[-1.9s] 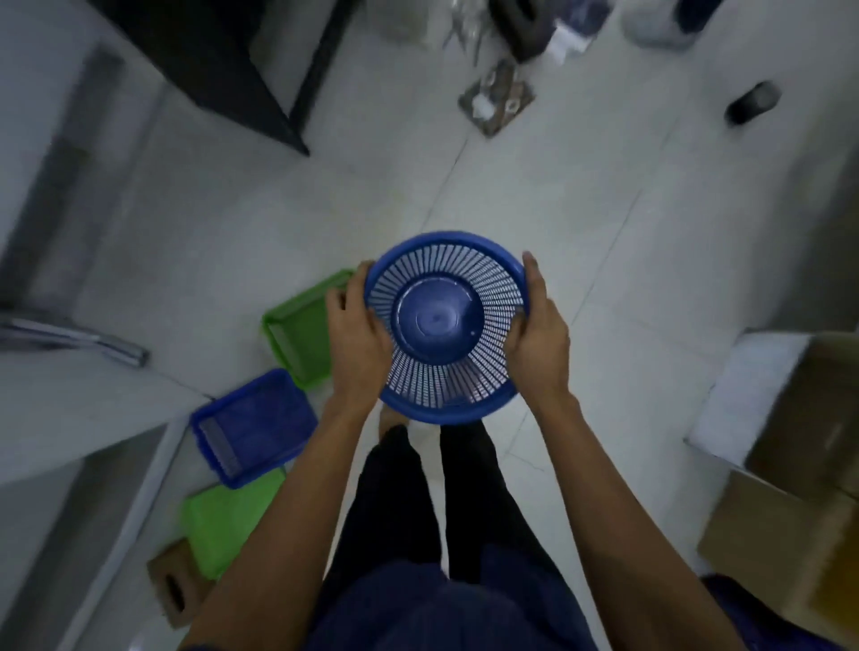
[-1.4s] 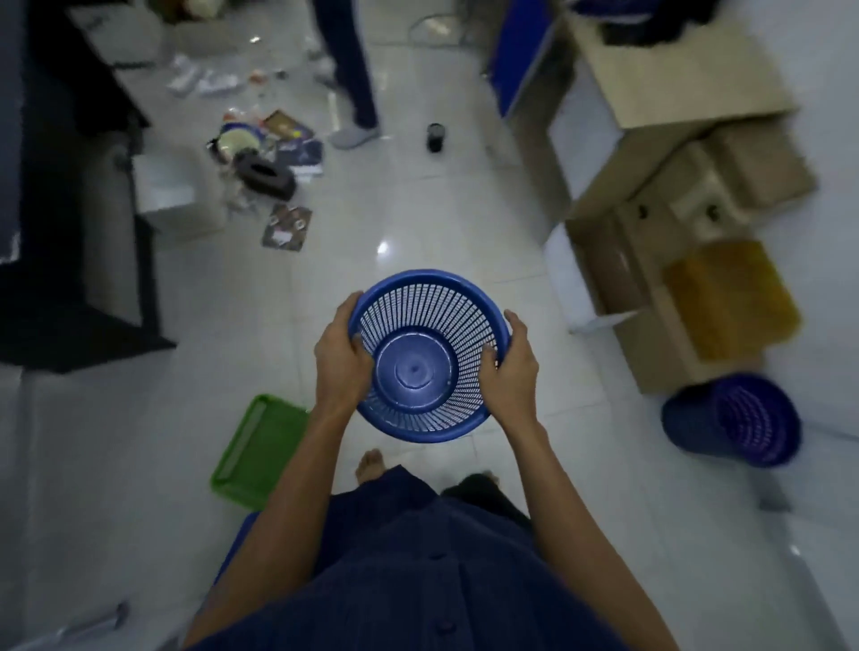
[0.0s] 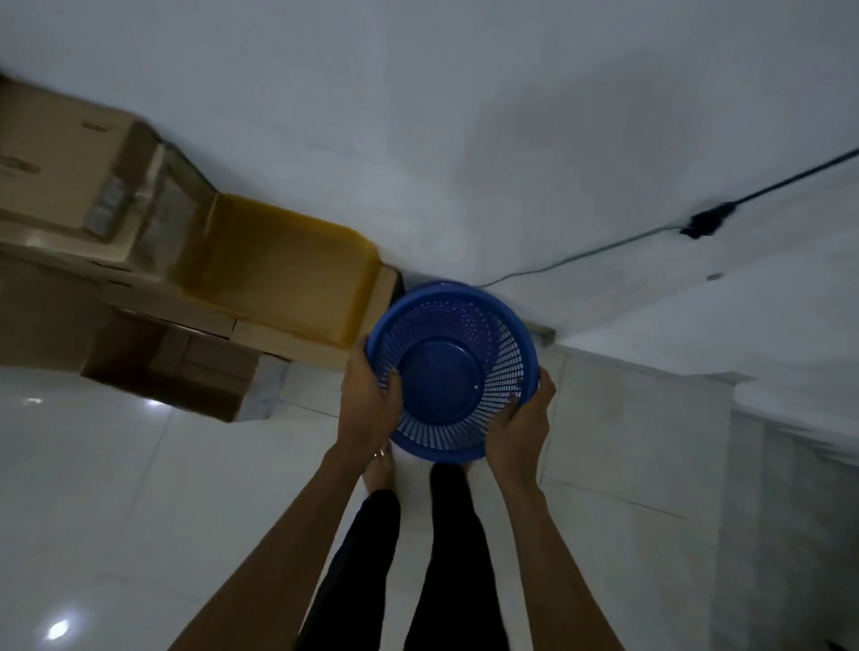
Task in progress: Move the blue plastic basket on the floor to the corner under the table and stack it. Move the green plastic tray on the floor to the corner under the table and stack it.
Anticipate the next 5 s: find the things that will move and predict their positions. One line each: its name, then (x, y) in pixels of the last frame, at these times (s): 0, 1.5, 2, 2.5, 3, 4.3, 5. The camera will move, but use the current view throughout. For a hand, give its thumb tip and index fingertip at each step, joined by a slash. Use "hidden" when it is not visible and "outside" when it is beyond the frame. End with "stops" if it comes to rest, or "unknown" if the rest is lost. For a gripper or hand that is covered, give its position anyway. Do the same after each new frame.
round blue plastic basket: (450, 372) (444, 331) stops
left hand: (393, 366)/(378, 338) (396, 368)/(393, 318) outside outside outside outside outside
right hand: (519, 399)/(537, 363) (517, 444)/(555, 412) outside outside outside outside outside

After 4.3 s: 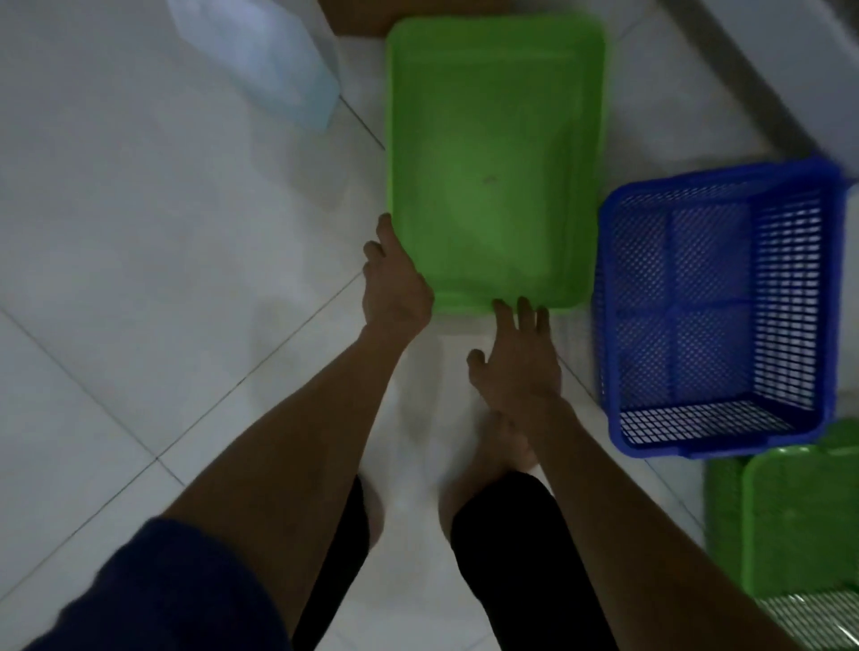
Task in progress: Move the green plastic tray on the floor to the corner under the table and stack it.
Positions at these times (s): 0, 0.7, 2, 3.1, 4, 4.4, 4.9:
green plastic tray: (494, 164) (440, 215) hidden hidden outside outside outside
left hand: (414, 281)/(384, 218) (385, 267)/(325, 229) unknown
right hand: (476, 349)/(505, 297) (490, 289)/(548, 239) unknown

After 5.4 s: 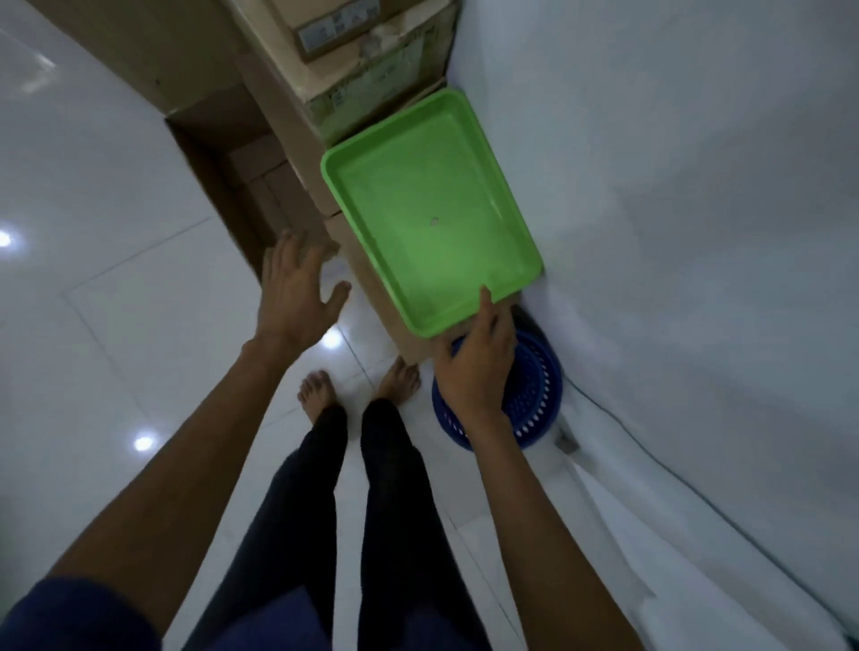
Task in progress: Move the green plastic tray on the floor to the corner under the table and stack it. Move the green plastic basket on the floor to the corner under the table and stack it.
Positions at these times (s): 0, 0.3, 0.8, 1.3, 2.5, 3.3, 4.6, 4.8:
left hand: (344, 288)/(330, 257) (38, 505)/outside outside outside outside outside outside outside
right hand: (445, 339)/(488, 294) (242, 424)/(263, 315) outside outside outside outside outside outside

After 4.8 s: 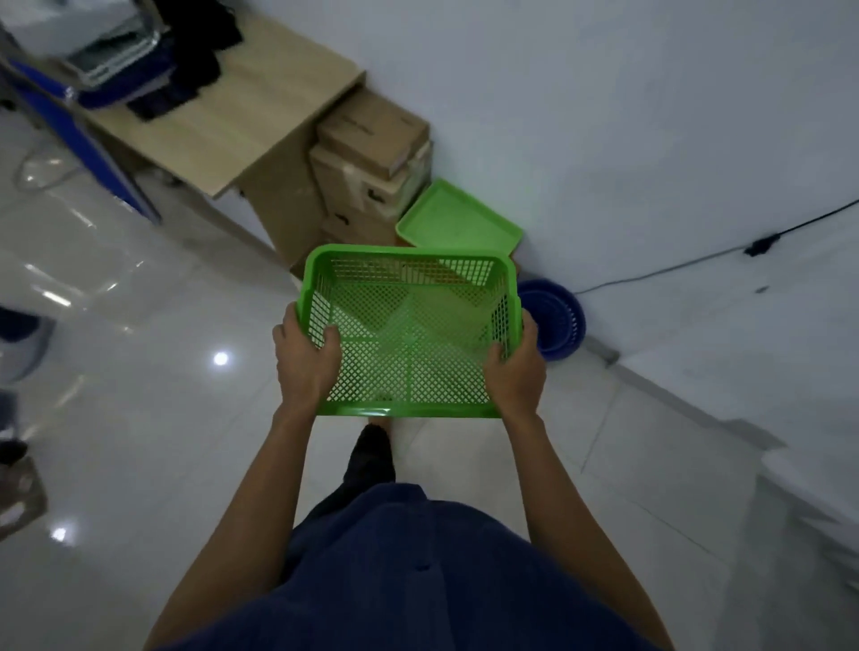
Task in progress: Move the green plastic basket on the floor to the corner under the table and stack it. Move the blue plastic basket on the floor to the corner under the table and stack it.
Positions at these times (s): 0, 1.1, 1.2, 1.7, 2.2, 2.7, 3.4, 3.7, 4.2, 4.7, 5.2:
green rectangular mesh basket: (409, 332) (469, 208) (466, 214) (469, 218) (459, 221) stops
left hand: (334, 326)/(306, 303) (436, 186)/(416, 173) (436, 192)/(417, 179) (438, 194)/(425, 178) (460, 155)/(449, 139) outside (547, 78)/(569, 73) (554, 412)/(580, 413) outside outside outside
right hand: (500, 345)/(522, 309) (503, 222)/(518, 213) (498, 225)/(512, 220) (500, 240)/(512, 236) (520, 194)/(540, 193) (555, 48)/(564, 42) (607, 237)/(621, 232) (509, 648)/(525, 643) outside outside outside

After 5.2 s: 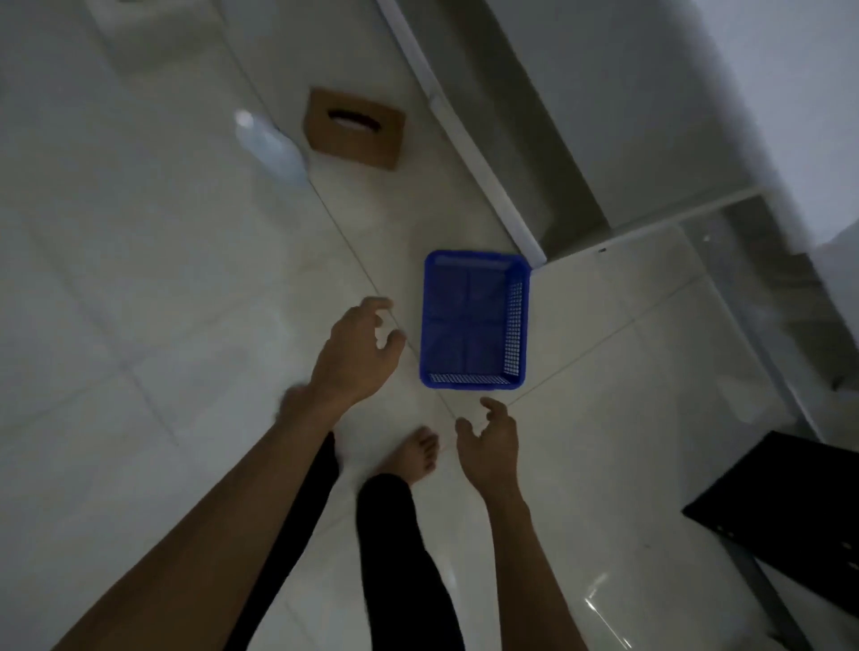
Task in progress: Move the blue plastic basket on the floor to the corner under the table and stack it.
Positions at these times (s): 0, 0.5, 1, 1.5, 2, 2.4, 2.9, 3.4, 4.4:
blue rectangular mesh basket: (475, 319) (473, 314) (358, 319) hidden hidden hidden hidden hidden outside
left hand: (402, 333)/(392, 305) (431, 343)/(424, 329) (265, 389)/(242, 351) unknown
right hand: (461, 422)/(482, 402) (502, 361)/(529, 350) (452, 396)/(489, 358) unknown

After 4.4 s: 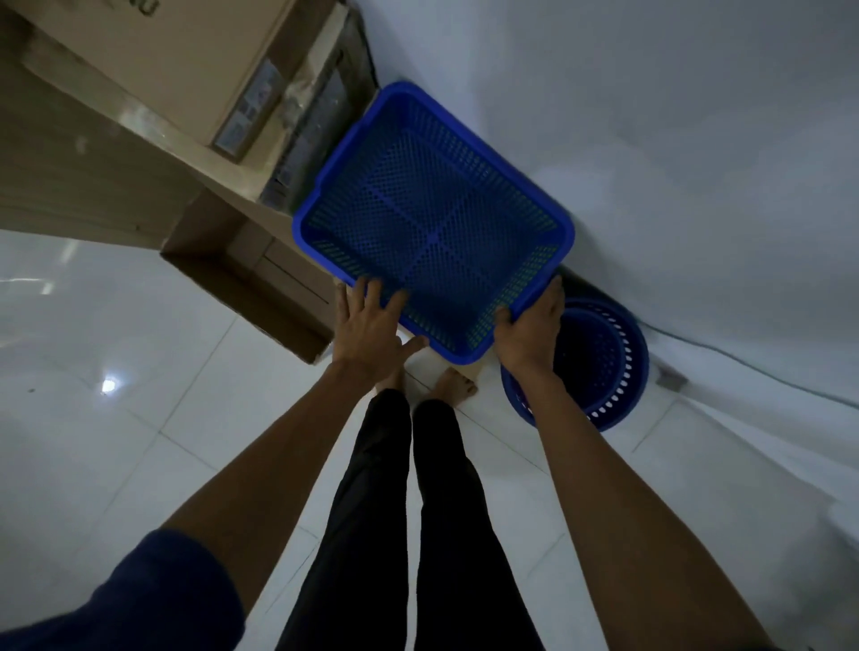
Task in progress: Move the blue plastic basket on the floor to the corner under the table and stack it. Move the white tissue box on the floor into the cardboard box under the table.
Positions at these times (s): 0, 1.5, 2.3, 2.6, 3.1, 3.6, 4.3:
blue rectangular mesh basket: (432, 224) (464, 319) stops
left hand: (424, 336)/(407, 290) outside outside outside outside outside outside
right hand: (501, 309)/(560, 275) outside outside outside outside outside outside

